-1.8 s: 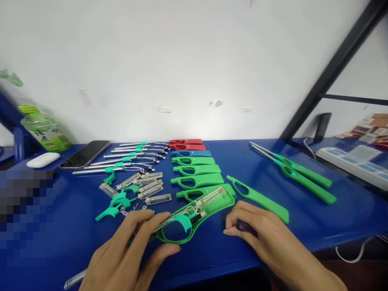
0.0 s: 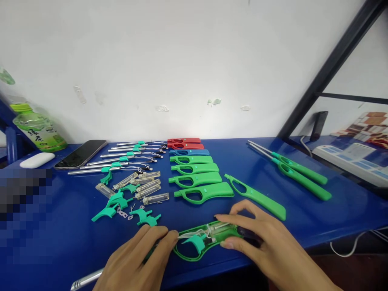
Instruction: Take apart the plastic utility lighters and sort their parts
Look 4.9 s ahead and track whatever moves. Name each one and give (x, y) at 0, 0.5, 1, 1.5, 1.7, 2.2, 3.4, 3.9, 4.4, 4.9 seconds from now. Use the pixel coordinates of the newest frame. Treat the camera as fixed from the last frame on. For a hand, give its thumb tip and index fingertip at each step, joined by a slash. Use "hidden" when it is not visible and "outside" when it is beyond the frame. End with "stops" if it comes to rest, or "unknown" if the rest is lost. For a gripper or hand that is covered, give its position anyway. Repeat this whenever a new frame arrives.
green lighter casing half, ribbed inside: (208, 240) (212, 228) (200, 226) (193, 231) (192, 232) (192, 233) (205, 227) stops
metal nozzle tube with teal collar: (128, 253) (129, 250) (129, 250) (134, 255) (134, 255) (135, 255) (129, 256) (103, 235) (78, 214) (99, 165)
teal plastic trigger: (196, 242) (181, 231) (182, 233) (179, 242) (179, 242) (176, 242) (185, 255) stops
clear fuel tank: (219, 229) (210, 220) (207, 222) (208, 226) (205, 228) (206, 228) (206, 224) (211, 217) (222, 212) (222, 214)
dark-handled screwdriver: (247, 233) (252, 228) (221, 230) (215, 232) (214, 233) (214, 235) (224, 237) (232, 236) (242, 230) (241, 230)
right hand: (223, 237)/(214, 220) (228, 228)/(219, 213) (198, 230)/(193, 221) (196, 229)/(195, 231) (196, 232)/(186, 226) (197, 231)/(192, 232) (199, 225)/(195, 224) (206, 219)/(203, 215) (214, 212)/(211, 209) (214, 215)/(210, 210)

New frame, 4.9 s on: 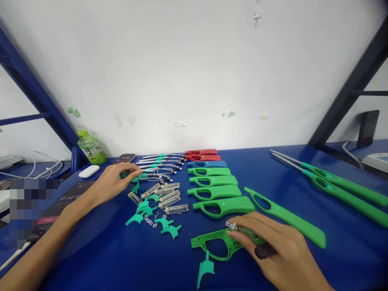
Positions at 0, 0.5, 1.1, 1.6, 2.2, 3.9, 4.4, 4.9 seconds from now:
clear fuel tank: (242, 230) (242, 231) (241, 232) (242, 232) (242, 232) (239, 253) (236, 242) (210, 229)
dark-handled screwdriver: (264, 251) (264, 251) (263, 252) (263, 252) (263, 252) (268, 281) (265, 270) (227, 245)
left hand: (146, 172)/(140, 173) (144, 180)/(141, 177) (146, 178)/(144, 175) (148, 180)/(147, 177) (143, 177)/(142, 173) unknown
right hand: (234, 230)/(229, 224) (233, 233)/(229, 227) (233, 235)/(228, 229) (233, 236)/(227, 228) (234, 236)/(227, 229) (230, 260)/(222, 246) (233, 248)/(223, 233) (202, 228)/(198, 226)

